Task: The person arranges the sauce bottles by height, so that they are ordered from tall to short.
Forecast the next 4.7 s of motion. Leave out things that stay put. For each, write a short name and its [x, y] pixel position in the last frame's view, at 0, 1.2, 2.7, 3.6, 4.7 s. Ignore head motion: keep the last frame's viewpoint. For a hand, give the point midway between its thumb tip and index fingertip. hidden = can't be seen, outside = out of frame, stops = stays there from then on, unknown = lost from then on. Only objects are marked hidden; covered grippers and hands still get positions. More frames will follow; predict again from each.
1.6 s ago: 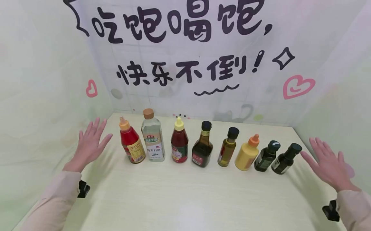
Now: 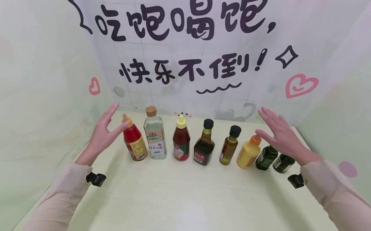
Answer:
left hand: [122, 114] [130, 113] [133, 121] [132, 124] [131, 125]
right hand: [259, 122] [194, 106] [150, 110] stops

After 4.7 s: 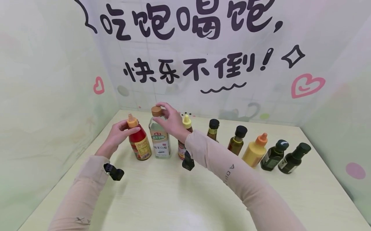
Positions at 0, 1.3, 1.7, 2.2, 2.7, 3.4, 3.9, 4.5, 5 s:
clear white vinegar bottle with brown cap: [160, 134] [159, 114] [157, 116] stops
right hand: [154, 111] [153, 89] [152, 92] [152, 93] [151, 94] [152, 93] [152, 91] [155, 84] [163, 77]

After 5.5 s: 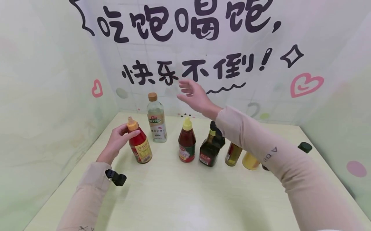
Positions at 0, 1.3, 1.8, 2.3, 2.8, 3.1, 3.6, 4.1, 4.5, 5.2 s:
red chili sauce bottle with orange cap: [139, 142] [139, 142] [139, 142] [139, 143] [141, 137] [148, 137] [158, 133] [166, 132] [170, 128] [176, 126]
left hand: [137, 127] [137, 127] [136, 127] [135, 127] [136, 120] [145, 120] [157, 117] [168, 117] [173, 111] [181, 110]
right hand: [179, 87] [211, 122] [211, 126] stops

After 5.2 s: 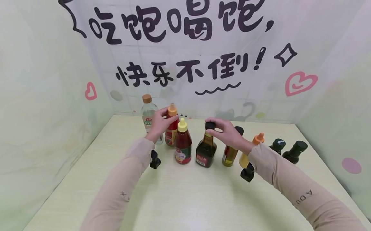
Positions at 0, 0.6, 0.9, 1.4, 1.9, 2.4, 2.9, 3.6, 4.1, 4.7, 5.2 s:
red chili sauce bottle with orange cap: [172, 128] [172, 127] [171, 126] [172, 126] [172, 125] [173, 125] [173, 126] [174, 120] stops
left hand: [176, 111] [176, 112] [175, 111] [175, 111] [173, 110] [173, 109] [172, 107] [171, 109] [178, 118] [187, 124] [187, 126]

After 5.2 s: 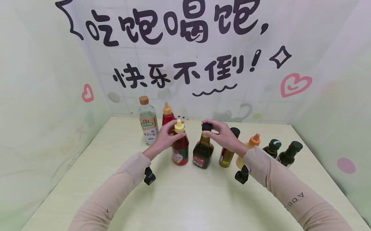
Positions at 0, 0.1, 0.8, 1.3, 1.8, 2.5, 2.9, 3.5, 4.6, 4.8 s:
dark red ketchup bottle with yellow cap: [180, 146] [180, 146] [180, 145] [180, 145] [181, 146] [186, 133] [187, 130] stops
left hand: [184, 127] [184, 128] [184, 127] [183, 127] [186, 127] [191, 113] [191, 111] stops

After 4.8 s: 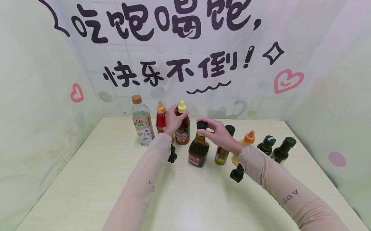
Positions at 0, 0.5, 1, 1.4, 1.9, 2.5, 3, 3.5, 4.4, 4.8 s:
wide dark sauce bottle with black cap and red label: [199, 148] [199, 148] [199, 148] [199, 149] [199, 150] [200, 148] [203, 134] [202, 131] stops
right hand: [198, 126] [198, 126] [198, 126] [198, 126] [199, 127] [200, 124] [204, 111] [202, 105] stops

